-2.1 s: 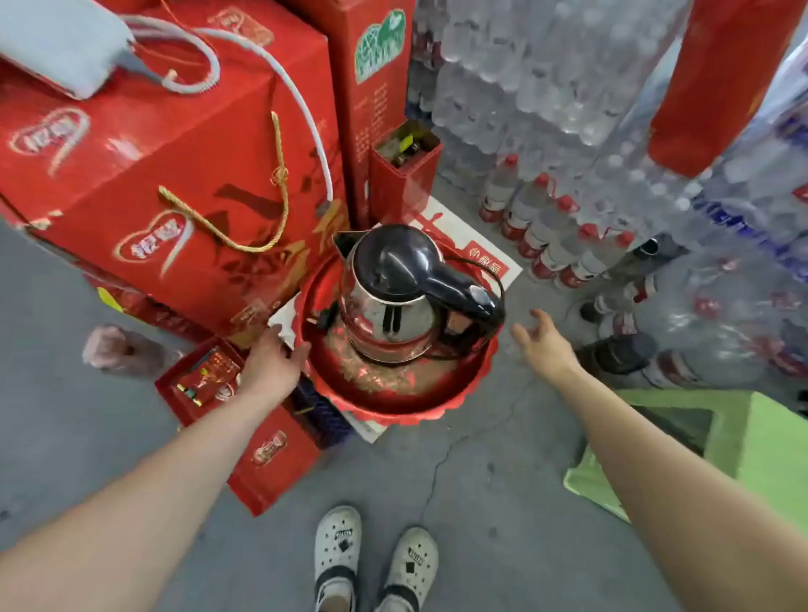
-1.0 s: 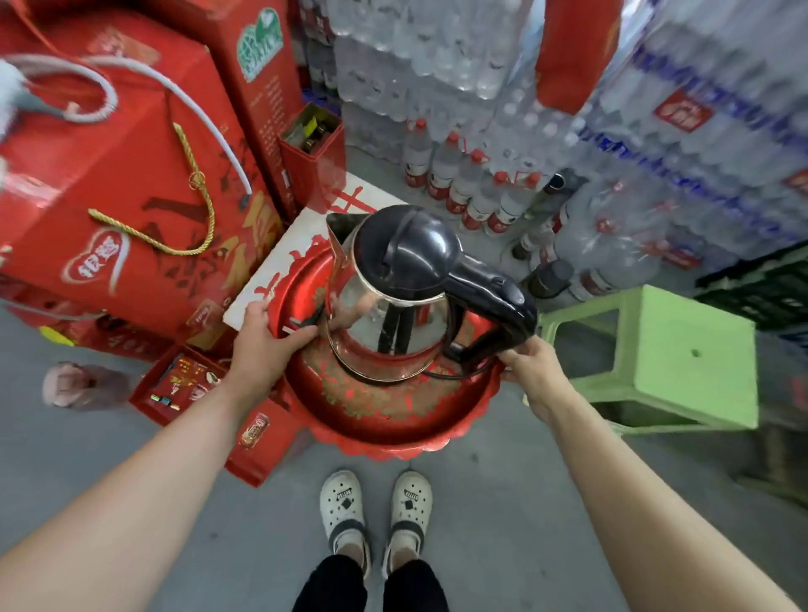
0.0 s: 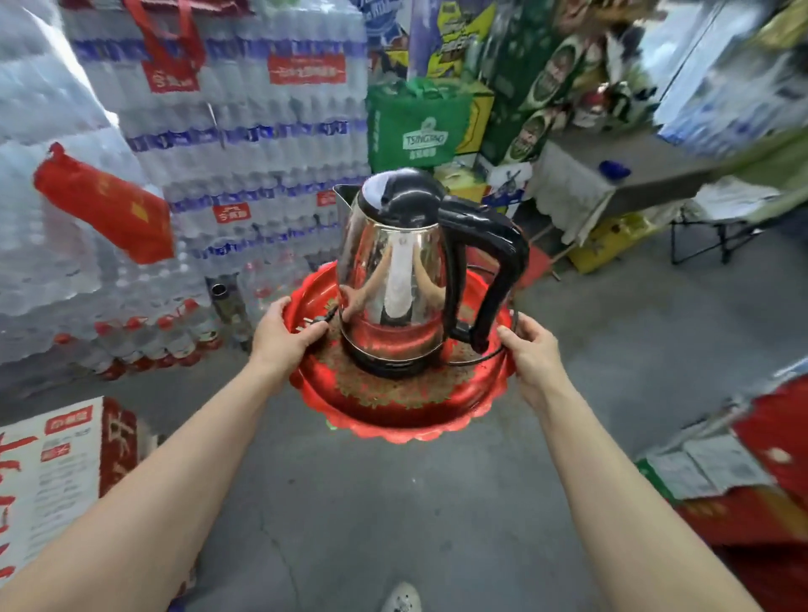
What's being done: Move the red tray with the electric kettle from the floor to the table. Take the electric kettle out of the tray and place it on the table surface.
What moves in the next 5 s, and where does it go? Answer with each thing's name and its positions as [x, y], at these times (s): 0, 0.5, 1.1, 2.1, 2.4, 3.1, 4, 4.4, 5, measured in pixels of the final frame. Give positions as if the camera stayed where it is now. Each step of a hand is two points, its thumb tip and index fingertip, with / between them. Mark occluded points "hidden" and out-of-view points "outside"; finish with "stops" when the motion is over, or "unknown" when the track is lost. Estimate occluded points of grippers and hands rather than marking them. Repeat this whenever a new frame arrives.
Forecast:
red round scalloped tray: [401, 344] [568, 287] [710, 235] [791, 163] [792, 153] [705, 147] [636, 154] [653, 135] [650, 135]
steel electric kettle with black handle: [396, 278] [590, 220] [753, 181] outside outside [711, 120] [636, 135] [656, 117] [674, 96]
left hand: [329, 329]/[295, 302] [525, 248]/[497, 229] [681, 195]/[659, 180] [769, 135]/[754, 127] [770, 131]/[748, 123] [694, 127]/[676, 124] [627, 142]/[615, 141] [650, 122]/[643, 110] [680, 99]/[656, 92]
right hand: [500, 336]/[498, 319] [668, 295]/[670, 282] [807, 249]/outside outside outside [746, 135]/[744, 132] [664, 138]/[664, 134] [679, 127]/[672, 116] [687, 99]/[689, 93]

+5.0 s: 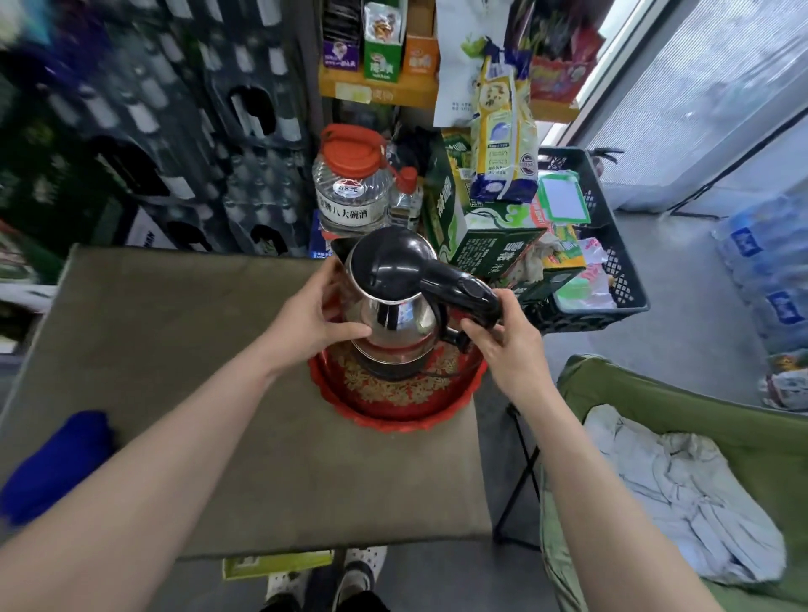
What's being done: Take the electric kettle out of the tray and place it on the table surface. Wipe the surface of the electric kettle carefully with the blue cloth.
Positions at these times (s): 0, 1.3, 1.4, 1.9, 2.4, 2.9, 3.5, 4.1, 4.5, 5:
steel electric kettle with black handle: [394, 300] outside outside outside outside outside outside stops
blue cloth: [58, 464] [58, 464] [58, 464] [58, 464] [58, 464] [58, 464] outside outside outside outside
left hand: [376, 335]/[353, 253] outside outside [8, 335]/[75, 264] [49, 348]/[116, 282] [2, 374]/[61, 306] outside outside outside outside
right hand: [464, 322]/[473, 303] [18, 355]/[48, 329] [30, 351]/[61, 329] [86, 395]/[111, 388] [95, 414]/[135, 413] [64, 454]/[118, 470] outside outside outside outside

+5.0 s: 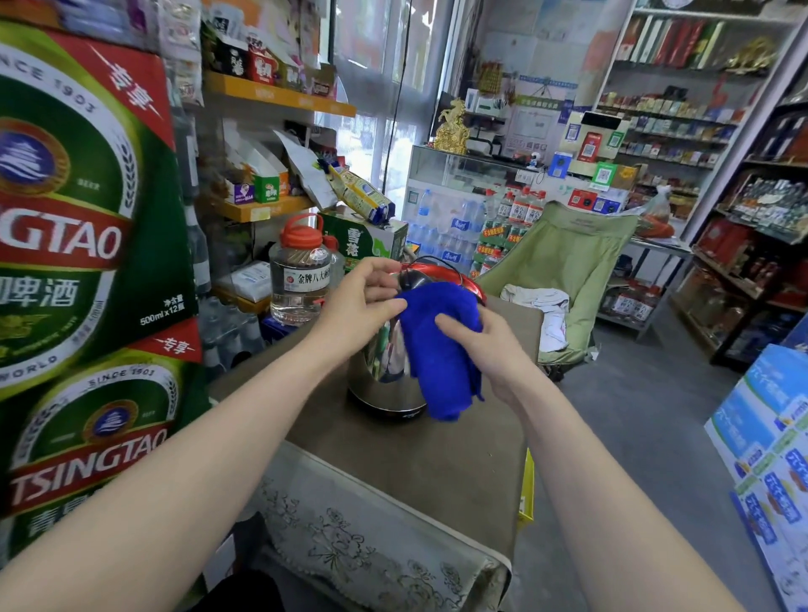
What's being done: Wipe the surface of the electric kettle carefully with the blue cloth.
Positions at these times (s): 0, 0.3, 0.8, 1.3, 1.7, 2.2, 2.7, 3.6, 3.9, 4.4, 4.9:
steel electric kettle with black handle: [386, 358] [394, 340] [397, 345] [420, 342] [400, 368] [423, 385] [442, 345] [463, 358] [462, 350] [452, 354] [445, 327]
blue cloth: [443, 346] [425, 319] [413, 333] [492, 333] [425, 374] [454, 328] [438, 310] [456, 290] [444, 299] [445, 283] [466, 304]
left hand: [403, 302]/[399, 266] [396, 314]/[390, 256] [391, 325]/[386, 268] [416, 331]/[419, 279] [407, 318]/[359, 287] [406, 315]/[389, 303] [398, 266]/[395, 277] [401, 277]/[399, 284] [392, 267]/[390, 274] [378, 268]/[377, 274] [365, 258]/[368, 265]
right hand: [438, 315]/[439, 308] [420, 340]/[429, 304] [421, 362]/[420, 327] [502, 323]/[478, 301] [433, 362]/[412, 342] [452, 333]/[467, 285] [428, 341]/[423, 308] [461, 302]/[459, 264] [425, 331]/[422, 291] [439, 305]/[435, 270] [457, 297]/[469, 262]

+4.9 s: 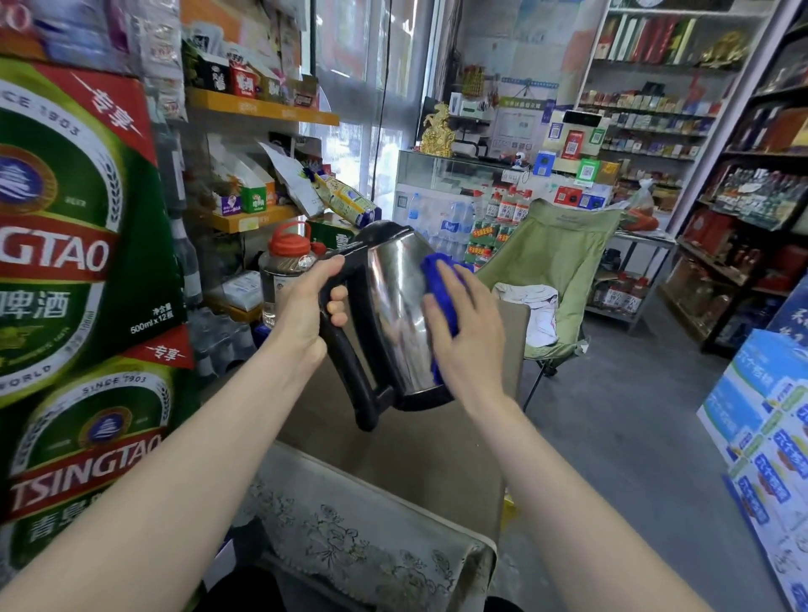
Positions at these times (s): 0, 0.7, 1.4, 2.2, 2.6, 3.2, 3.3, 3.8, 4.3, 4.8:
steel electric kettle with black handle: [407, 318] [407, 335] [400, 325] [385, 320] [396, 343] [408, 344] [406, 344] [416, 368] [405, 365] [407, 363]
blue cloth: [441, 300] [411, 289] [422, 328] [427, 313] [452, 337] [443, 400] [438, 379] [461, 387] [460, 376] [443, 372]
left hand: [342, 261]/[345, 267] [364, 275]/[362, 282] [360, 262]/[360, 270] [333, 258]/[334, 265] [350, 289]/[346, 297] [377, 297]/[374, 297] [382, 301]/[381, 296] [396, 338]/[399, 308] [369, 343]/[381, 299] [419, 350]/[380, 296]
right hand: [430, 294]/[441, 261] [396, 309]/[398, 289] [387, 353]/[380, 342] [423, 298]/[425, 280] [463, 286]/[449, 285] [472, 355]/[457, 350] [468, 345]/[458, 334] [470, 342]/[455, 343] [467, 333]/[452, 336] [466, 327]/[447, 325]

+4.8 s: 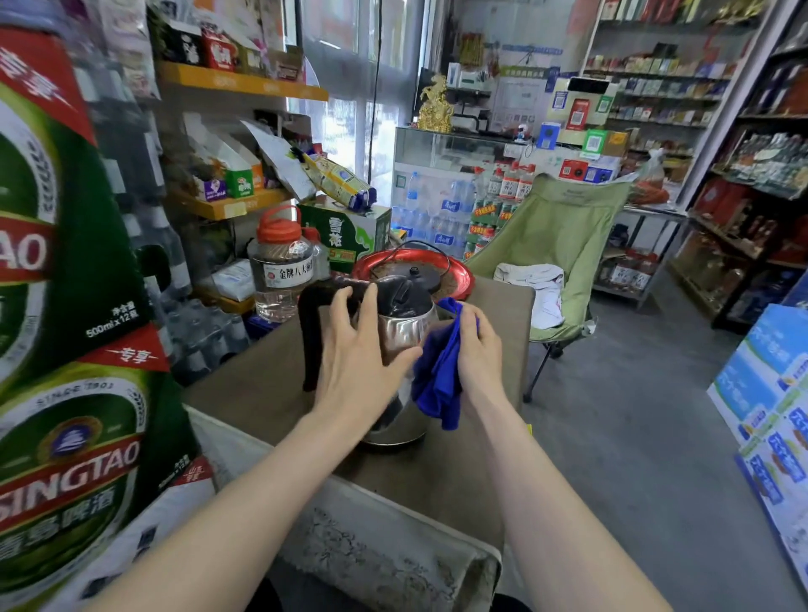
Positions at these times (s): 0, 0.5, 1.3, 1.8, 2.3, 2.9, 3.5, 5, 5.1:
steel electric kettle with black handle: [398, 361] [371, 347] [348, 447] [348, 447] [348, 447] [348, 447] [348, 447] [417, 368] [396, 358]
blue cloth: [441, 366] [427, 387] [369, 339] [343, 350] [379, 377] [374, 406] [372, 361] [328, 345] [327, 330]
left hand: [412, 345]/[368, 285] [372, 321]/[353, 268] [356, 288]/[366, 287] [346, 282]/[352, 281] [333, 310]/[342, 302] [345, 326]/[359, 323] [366, 343]/[365, 320] [321, 310]/[329, 316] [321, 292]/[332, 301]
right hand: [465, 316]/[444, 315] [450, 332]/[448, 330] [413, 284]/[414, 284] [385, 344]/[385, 326] [406, 347]/[422, 328] [433, 376]/[406, 377] [398, 277]/[394, 275] [468, 327]/[497, 326] [456, 321]/[476, 312]

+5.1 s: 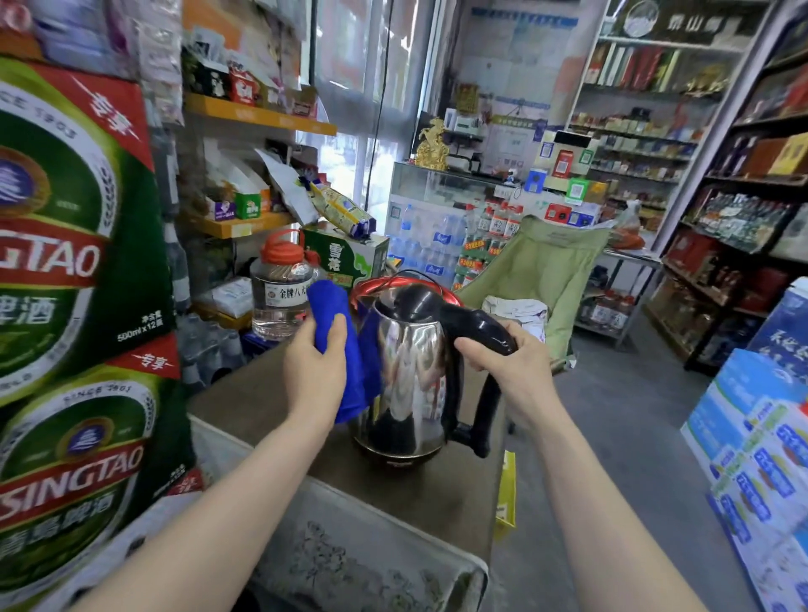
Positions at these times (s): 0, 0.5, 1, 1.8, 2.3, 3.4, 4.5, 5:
steel electric kettle with black handle: [405, 374] [383, 376] [398, 373] [360, 349] [393, 317] [404, 320] [406, 306] [395, 309]
blue cloth: [341, 346] [368, 293] [393, 262] [330, 277] [346, 315] [345, 316] [345, 304] [354, 269]
left hand: [340, 312]/[347, 320] [409, 321]/[398, 267] [390, 272]/[393, 254] [329, 266]/[331, 241] [379, 343]/[373, 287] [339, 291]/[347, 272] [351, 318]/[339, 278] [384, 289]/[362, 242]
right hand: [456, 344]/[474, 338] [425, 305]/[445, 306] [402, 325]/[431, 302] [439, 289]/[458, 298] [469, 260]/[487, 285] [494, 269]/[510, 284] [502, 255]/[518, 286] [454, 246]/[473, 269]

